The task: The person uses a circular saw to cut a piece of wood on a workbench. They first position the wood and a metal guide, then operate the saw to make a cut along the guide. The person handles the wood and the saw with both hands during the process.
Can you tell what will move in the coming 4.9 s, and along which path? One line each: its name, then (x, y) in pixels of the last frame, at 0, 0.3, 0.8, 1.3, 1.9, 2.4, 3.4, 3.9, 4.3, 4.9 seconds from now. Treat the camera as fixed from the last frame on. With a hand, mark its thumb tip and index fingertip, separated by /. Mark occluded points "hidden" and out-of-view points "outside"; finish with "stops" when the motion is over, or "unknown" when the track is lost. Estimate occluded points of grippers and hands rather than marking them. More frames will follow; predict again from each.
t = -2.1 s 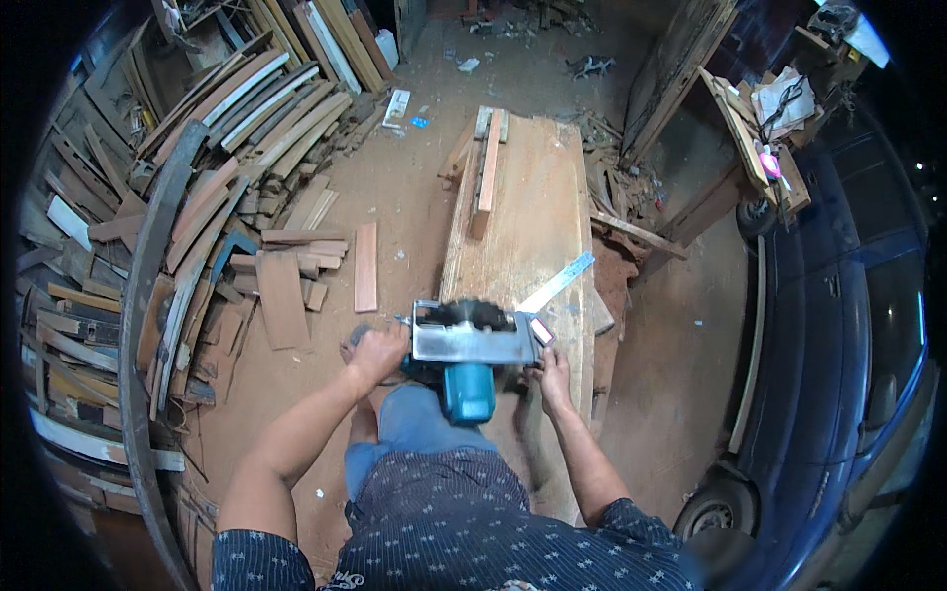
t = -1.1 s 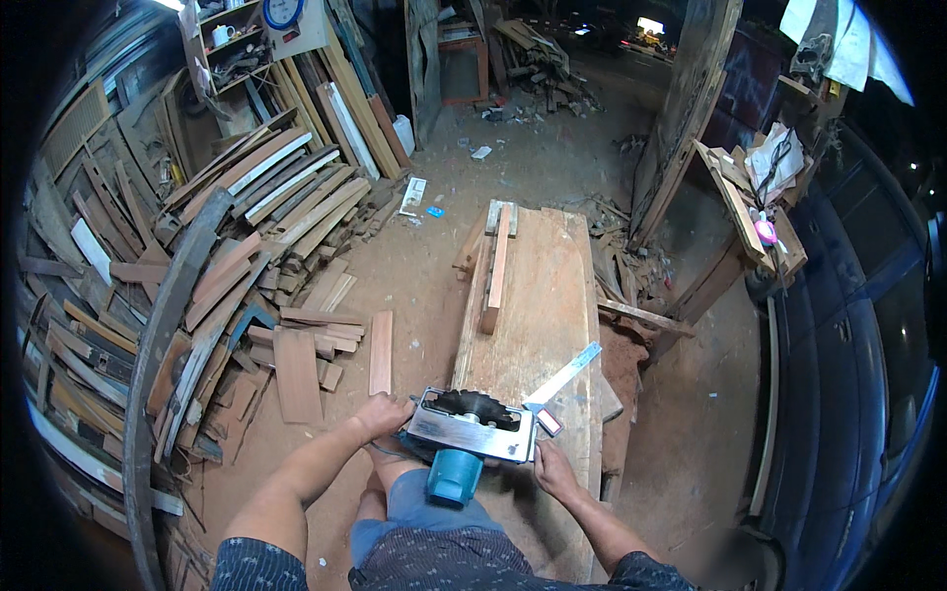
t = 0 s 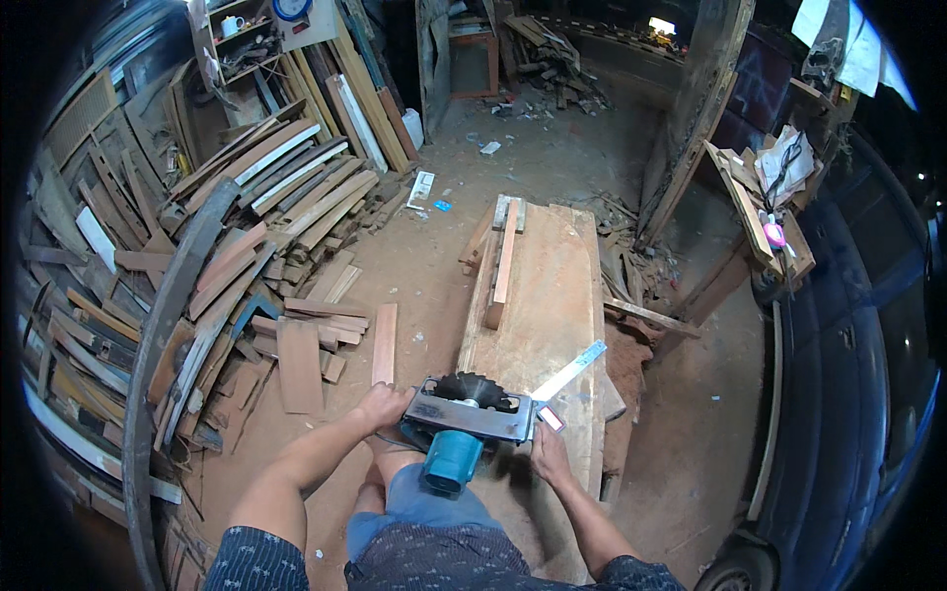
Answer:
metal try square with red handle: (562, 378) (562, 378) (562, 378) (562, 378) (562, 378) (565, 390) (515, 353) stops
left hand: (404, 406)/(403, 397) (403, 409)/(402, 401) (401, 428)/(396, 419) (420, 384)/(418, 391) (425, 399)/(411, 400) (446, 411)/(430, 410) (425, 431)/(419, 442) (436, 440)/(416, 438) (431, 439)/(425, 439) (430, 426)/(419, 442)
right hand: (538, 431)/(534, 430) (540, 424)/(535, 427) (543, 408)/(539, 411) (467, 485)/(506, 431) (512, 440)/(516, 418) (552, 431)/(556, 425) (501, 413)/(503, 400) stops

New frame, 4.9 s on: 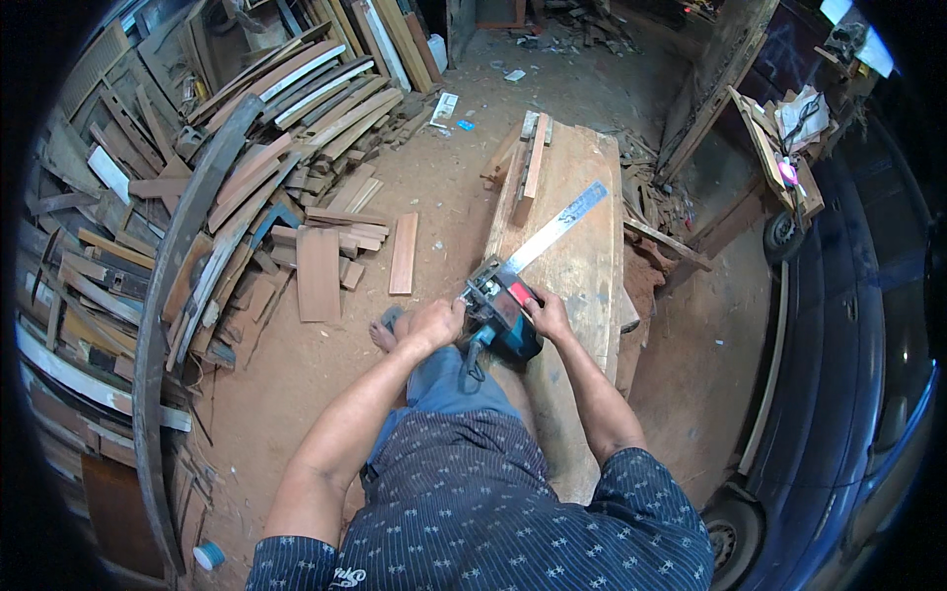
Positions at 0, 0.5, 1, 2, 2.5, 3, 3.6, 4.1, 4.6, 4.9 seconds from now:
teal circular saw: (500, 313) (499, 312) (497, 312) (536, 301) (540, 299) (524, 307) (484, 314) (485, 308) (514, 296) (524, 291)
metal try square with red handle: (546, 238) (545, 237) (572, 290) (591, 278) stops
left hand: (463, 298)/(448, 320) (462, 305)/(452, 329) (472, 283)/(447, 293) (514, 280)/(517, 285) (518, 276)/(514, 279) (487, 287)/(492, 293) (435, 308)/(446, 321) (474, 281)/(468, 292) (486, 281)/(487, 291) (495, 271)/(493, 287)
right hand: (530, 300)/(529, 289) (529, 300)/(528, 290) (557, 315)/(561, 312) (582, 311)/(594, 307) (583, 305)/(594, 304) (558, 308)/(574, 312) (511, 294)/(508, 317) (503, 284)/(511, 303) (538, 267)/(544, 289) (540, 262)/(546, 286)

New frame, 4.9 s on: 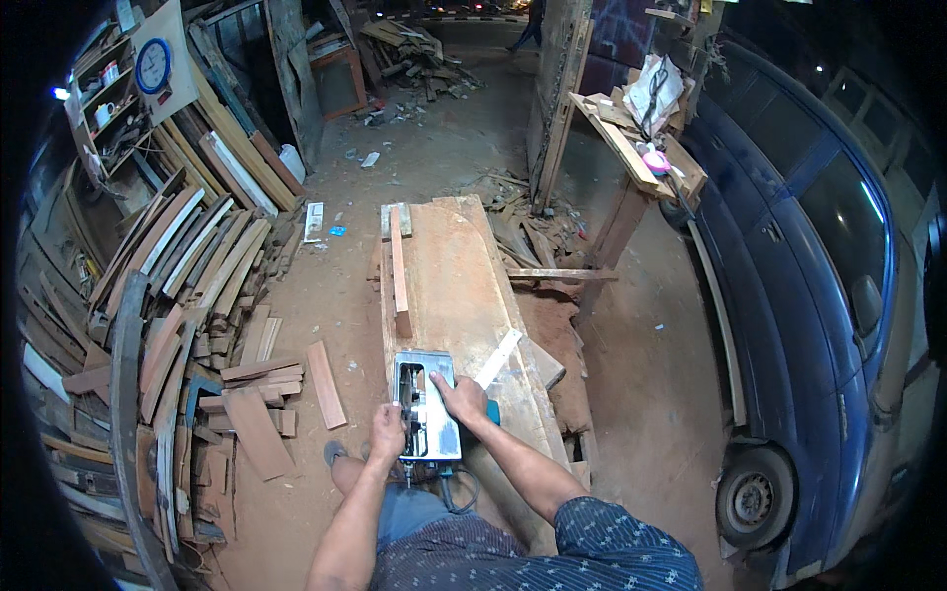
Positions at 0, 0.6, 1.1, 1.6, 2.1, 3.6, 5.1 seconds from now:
teal circular saw: (431, 408) (423, 400) (428, 400) (427, 412) (431, 409) (436, 408) (449, 391)
saw guide fence with wooden strip and metal bar: (667, 15) (667, 15) (667, 15) (667, 15) (667, 15) (441, 158) (481, 293)
left hand: (395, 403)/(400, 416) (392, 412)/(398, 421) (396, 364)/(394, 353) (397, 375)/(403, 368) (402, 373)/(407, 369) (415, 372)/(420, 369) (401, 347)/(418, 353)
right hand: (433, 376)/(451, 390) (420, 370)/(443, 375) (428, 367)/(453, 378) (464, 342)/(481, 353) (650, 62)/(679, 77) (442, 197)/(442, 203) (497, 316)/(501, 317)

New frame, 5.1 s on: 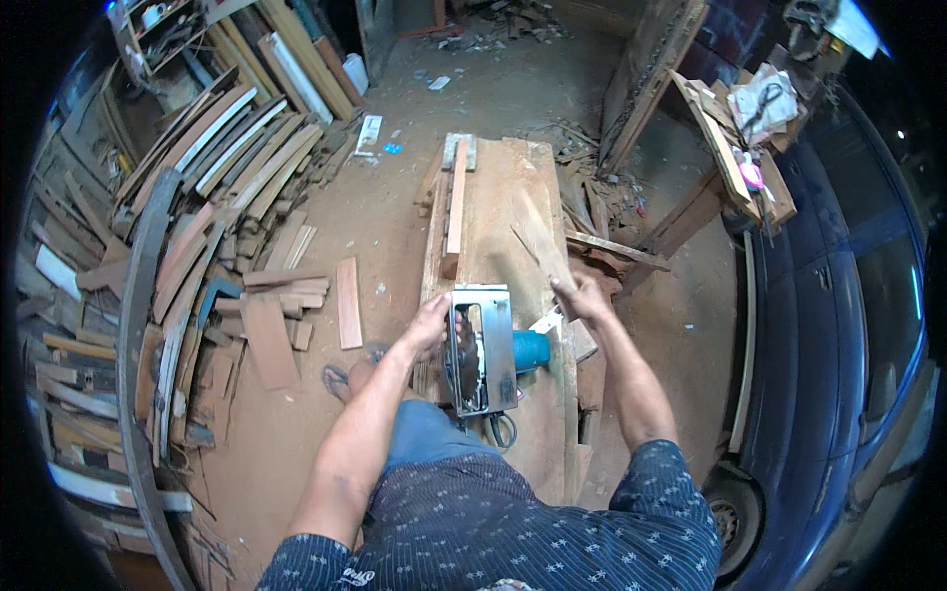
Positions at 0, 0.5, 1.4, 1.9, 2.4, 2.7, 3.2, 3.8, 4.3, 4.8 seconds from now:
teal circular saw: (487, 350) (493, 369) (458, 368) (482, 355) (478, 358) (479, 359) (478, 357) stops
saw guide fence with wooden strip and metal bar: (545, 254) (464, 374) (435, 373) (339, 343) (343, 325) (341, 327) (340, 328) (347, 303) (358, 295) (345, 295)
left hand: (448, 293)/(464, 302) (422, 290)/(471, 311) (408, 378)/(414, 375) (324, 341)/(343, 343) (329, 324)/(346, 323) (328, 326)/(345, 324) (326, 324)/(341, 322) (333, 292)/(348, 299) (340, 284)/(361, 291) (332, 285)/(355, 291)
right hand: (556, 283)/(558, 285) (492, 307)/(480, 308) (459, 336)/(475, 325) (494, 316)/(505, 327) (490, 317)/(507, 335) (491, 317)/(508, 336) (488, 316)/(504, 332) (494, 311)/(505, 327) stops

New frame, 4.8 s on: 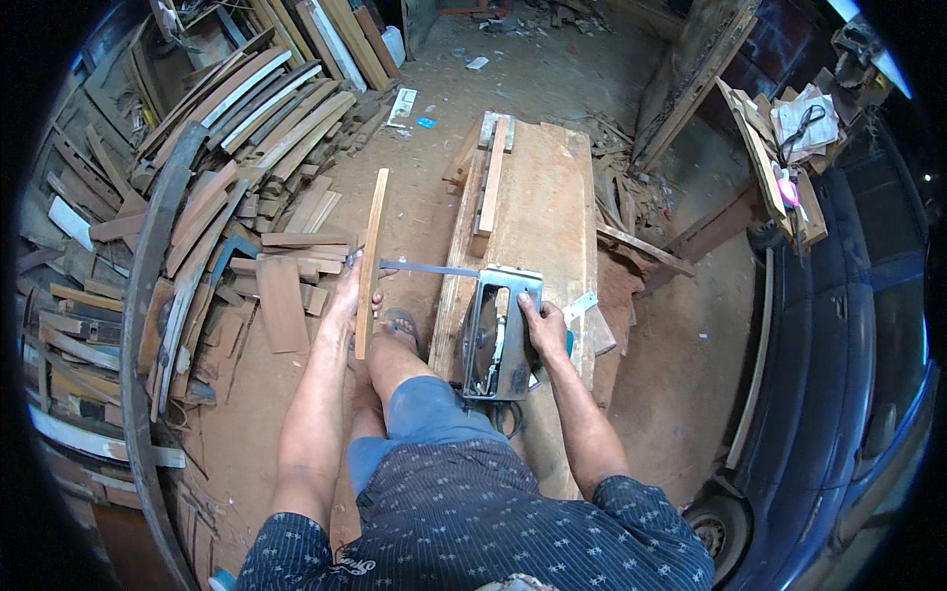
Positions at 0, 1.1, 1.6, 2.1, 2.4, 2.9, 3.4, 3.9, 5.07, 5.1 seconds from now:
teal circular saw: (503, 334) (500, 334) (501, 334) (497, 333) (494, 335) (486, 333) (475, 315) (481, 320) (475, 326) (474, 326)
metal try square with red handle: (579, 307) (579, 307) (579, 307) (579, 307) (579, 307) (579, 307) (579, 307) (573, 314) (509, 270) (508, 269)
saw guide fence with wooden strip and metal bar: (370, 263) (369, 265) (368, 266) (397, 269) (420, 278) (442, 282) (432, 263) (435, 265) (428, 270) (427, 270)
left hand: (358, 251)/(380, 260) (355, 253)/(379, 261) (357, 255)/(379, 263) (379, 259)/(399, 271) (401, 270)/(423, 280) (425, 273)/(448, 281) (420, 252)/(442, 263) (420, 255)/(442, 267) (412, 263)/(435, 270) (412, 264)/(435, 269)
right hand: (523, 298)/(531, 321) (517, 296)/(526, 312) (519, 297)/(528, 314) (512, 295)/(524, 313) (506, 296)/(519, 310) (496, 295)/(514, 305) (489, 270)/(503, 288) (569, 321)/(575, 330) (535, 266)/(539, 265) (533, 266)/(538, 265)

